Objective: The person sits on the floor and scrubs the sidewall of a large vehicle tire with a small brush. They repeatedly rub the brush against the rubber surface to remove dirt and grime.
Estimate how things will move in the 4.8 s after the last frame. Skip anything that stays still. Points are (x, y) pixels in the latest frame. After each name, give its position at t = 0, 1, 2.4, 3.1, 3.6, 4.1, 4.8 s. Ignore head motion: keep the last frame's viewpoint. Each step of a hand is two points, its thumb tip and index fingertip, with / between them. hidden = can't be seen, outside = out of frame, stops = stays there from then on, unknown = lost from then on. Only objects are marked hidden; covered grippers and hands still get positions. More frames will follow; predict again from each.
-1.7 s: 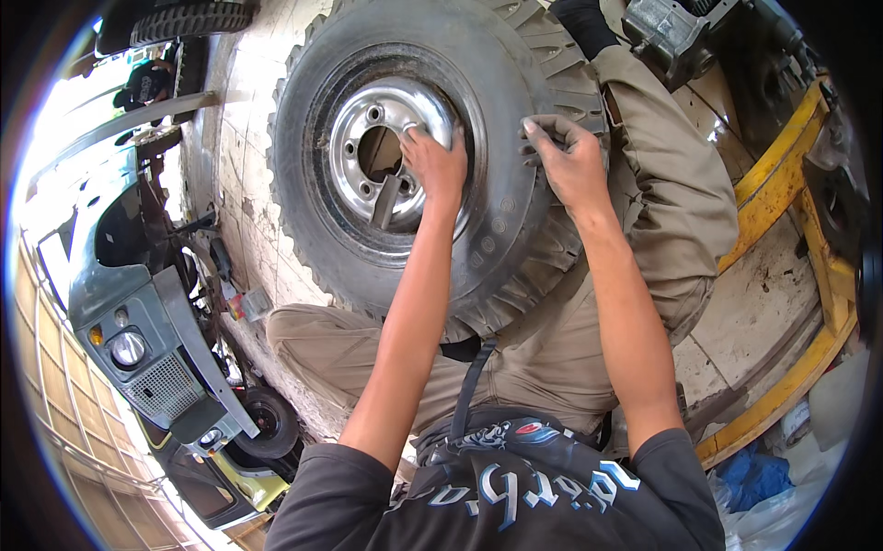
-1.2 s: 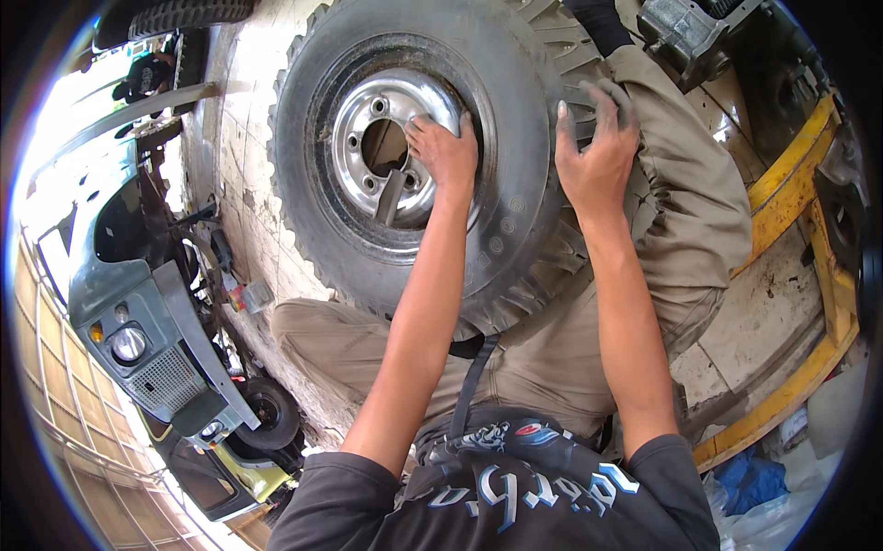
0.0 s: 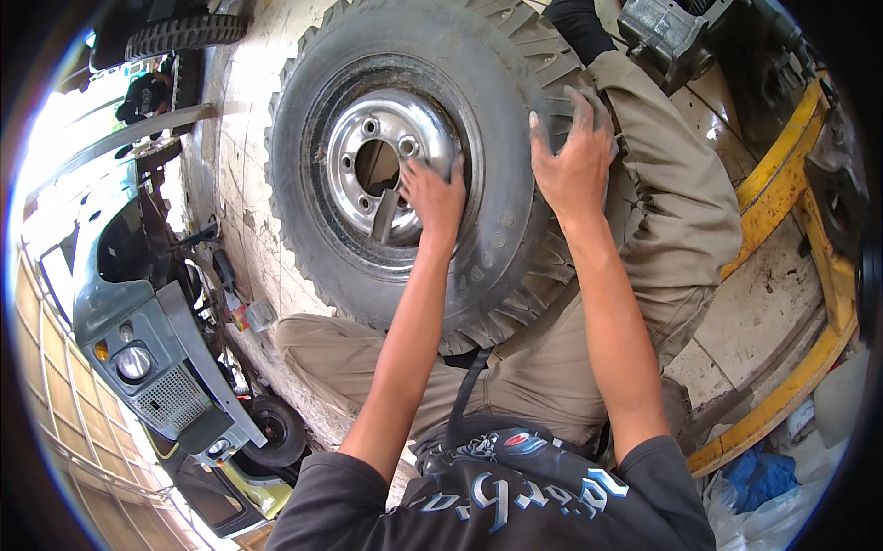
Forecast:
left hand: (457, 157)/(412, 157) (458, 184)/(414, 177) (461, 172)/(414, 165) (453, 206)/(415, 197) (457, 144)/(408, 143) (455, 141)/(408, 143) (464, 167)/(416, 165)

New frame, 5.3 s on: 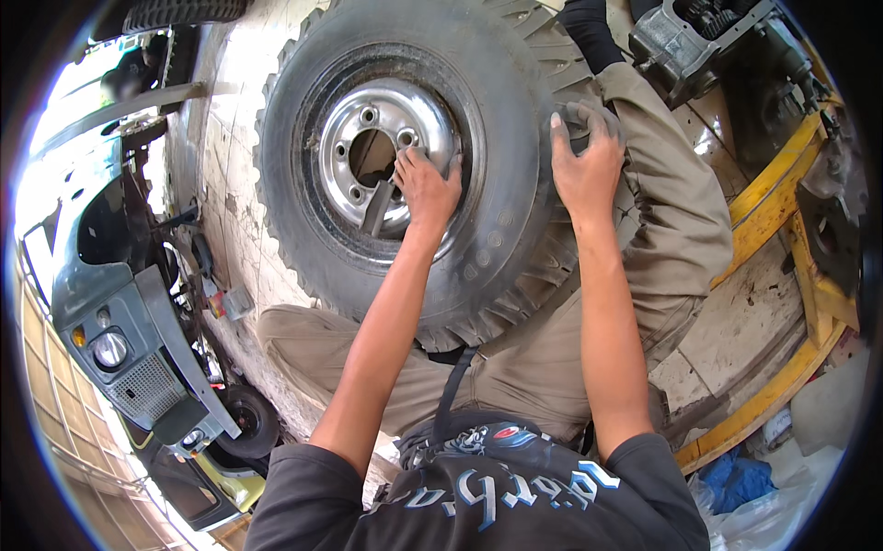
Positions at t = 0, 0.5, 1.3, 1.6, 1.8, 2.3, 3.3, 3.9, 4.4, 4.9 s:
small folded piece of sandpaper: hidden hidden (447, 155) (447, 141) (446, 129) (445, 123) (447, 133) (443, 173) (438, 184) (440, 176)
left hand: (459, 154)/(409, 144) (450, 149)/(402, 141) (454, 164)/(454, 151) (451, 156)/(452, 143) (449, 145)/(446, 131) (450, 148)/(447, 134) (451, 155)/(448, 139) (445, 185)/(450, 168) (439, 202)/(444, 184) (440, 195)/(447, 176)

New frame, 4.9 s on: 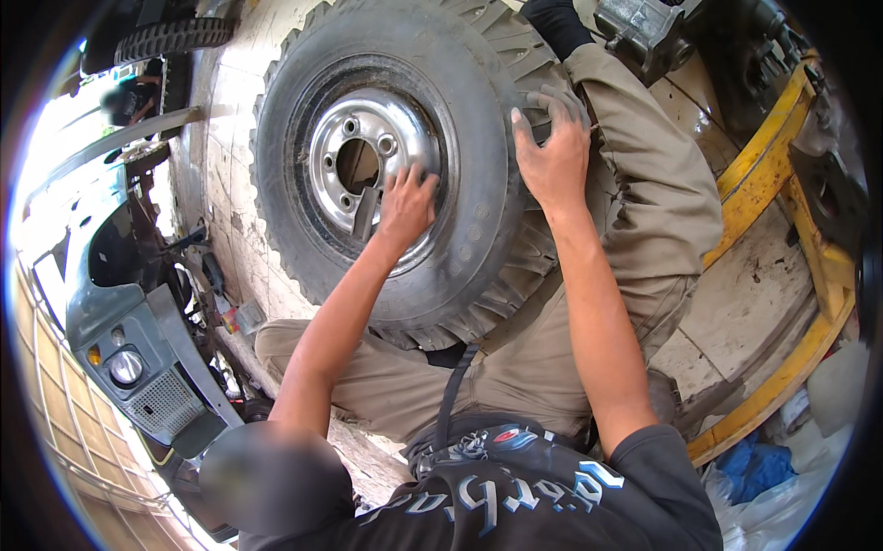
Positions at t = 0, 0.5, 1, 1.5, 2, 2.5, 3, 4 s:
small folded piece of sandpaper: (426, 176) (428, 169) (427, 163) (427, 150) (408, 216) (448, 156) (471, 151) (443, 166)
left hand: (427, 195)/(433, 176) (431, 189)/(433, 167) (432, 176)/(430, 160) (434, 163)/(434, 149) (410, 210)/(408, 205) (418, 159)/(414, 148) (430, 206)/(439, 180) (366, 250)/(361, 225)
right hand: (516, 114)/(533, 97) (519, 114)/(537, 97) (518, 114)/(537, 95) (518, 116)/(539, 97) (516, 106)/(534, 90) (449, 159)/(455, 146) (474, 130)/(484, 119) (427, 195)/(443, 154)

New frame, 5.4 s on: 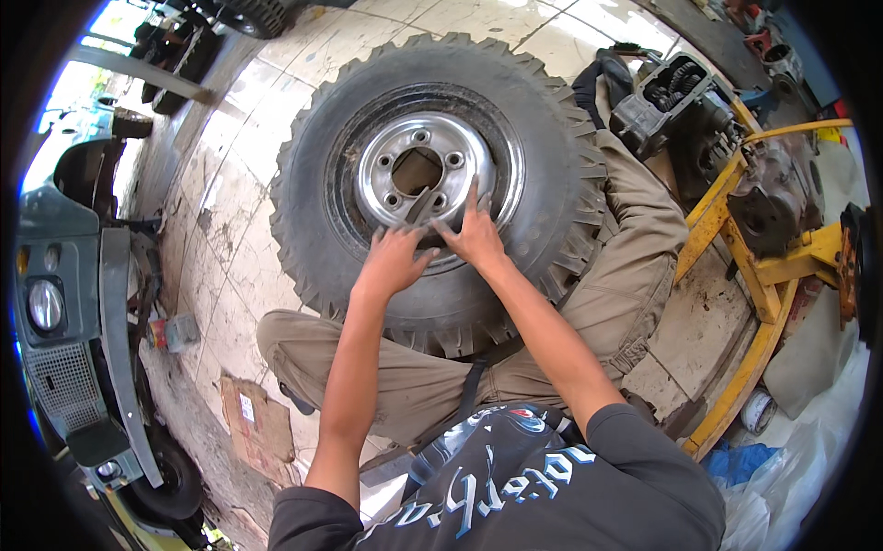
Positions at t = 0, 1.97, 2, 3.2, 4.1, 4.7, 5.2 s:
small folded piece of sandpaper: (481, 202) (526, 186) (526, 184) (560, 143) (557, 161) (563, 180) (559, 179)
left hand: (435, 250)/(424, 226) (480, 204)/(490, 178) (480, 202)/(491, 176) (463, 236)/(477, 211) (483, 193)/(476, 153) (462, 218)/(449, 197) (486, 170)/(455, 156)
right hand: (438, 218)/(486, 173) (548, 180)/(547, 167) (546, 181)/(544, 167) (569, 149)/(569, 151) (577, 144)/(576, 148) (561, 150)/(559, 158) (557, 153)/(553, 165)

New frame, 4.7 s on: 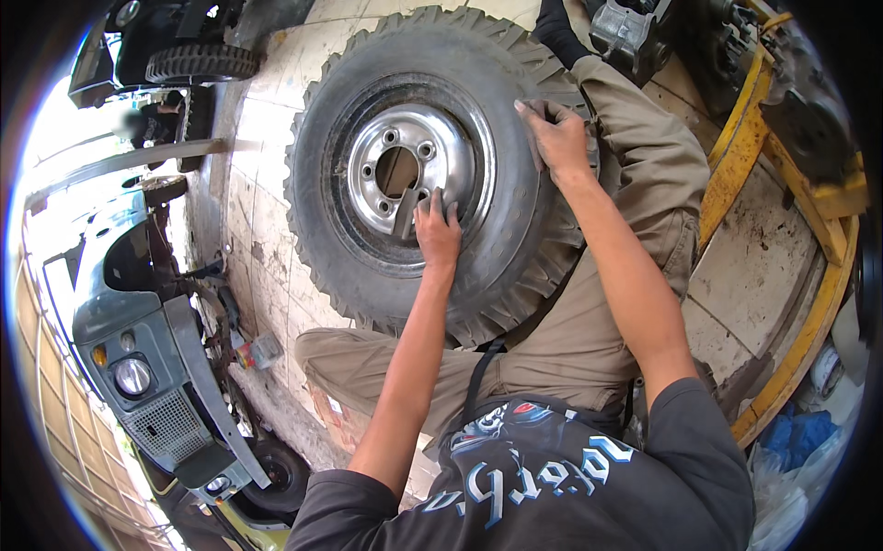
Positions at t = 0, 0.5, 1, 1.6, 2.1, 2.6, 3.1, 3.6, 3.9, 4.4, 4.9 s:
small folded piece of sandpaper: (533, 142) (528, 141) (513, 157) (456, 149) (457, 138) (442, 116) (452, 139) (447, 120) (451, 124) (458, 190) (472, 170)
left hand: (454, 204)/(436, 187) (466, 147)/(431, 143) (456, 215)/(440, 188) (444, 195)/(434, 178) (458, 190)/(447, 179) (460, 196)/(447, 184) (456, 198)/(446, 188) (457, 199)/(449, 188) (456, 196)/(446, 184) (436, 191)/(438, 182) (381, 230)/(387, 218)
right hand: (517, 110)/(521, 117) (514, 115)/(520, 127) (505, 128)/(511, 124) (453, 172)/(462, 145) (449, 161)/(463, 131) (433, 147)/(454, 117) (438, 173)/(455, 136) (440, 150)/(458, 121) (446, 154)/(461, 128) (460, 198)/(476, 166) (458, 191)/(476, 173)

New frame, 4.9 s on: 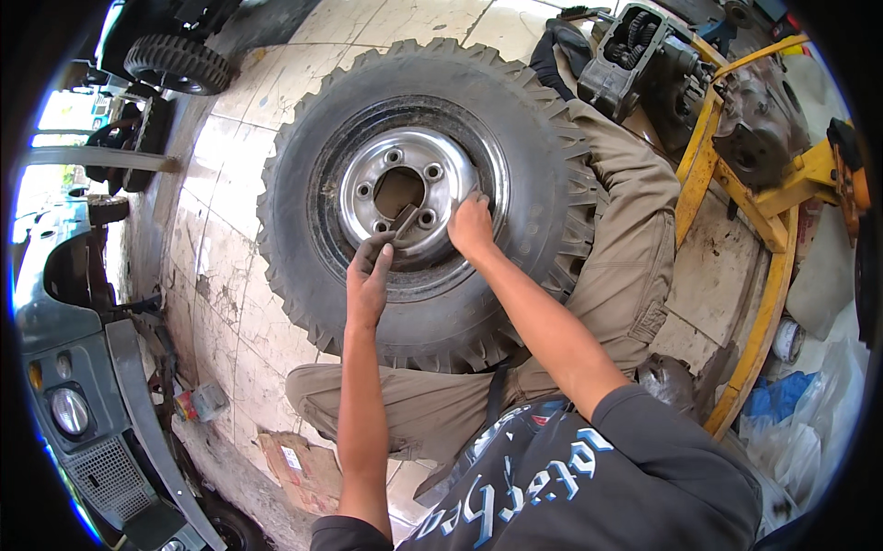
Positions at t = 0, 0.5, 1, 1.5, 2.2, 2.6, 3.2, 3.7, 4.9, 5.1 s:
small folded piece of sandpaper: (469, 197) (470, 207) (478, 177) (543, 87) (552, 90) (549, 98) (557, 73) (526, 64) (557, 79) (553, 89)
left hand: (391, 245)/(396, 234) (409, 237)/(405, 228) (399, 234)/(393, 226) (371, 246)/(351, 241) (335, 273)/(297, 306) (325, 271)/(291, 301) stops
right hand: (455, 216)/(471, 201) (451, 214)/(476, 201) (467, 183)/(480, 177) (534, 83)/(547, 83) (547, 89)/(554, 85) (543, 98)/(547, 91) (545, 74)/(550, 75) (520, 65)/(530, 71) (546, 83)/(558, 92) (544, 96)/(554, 99)

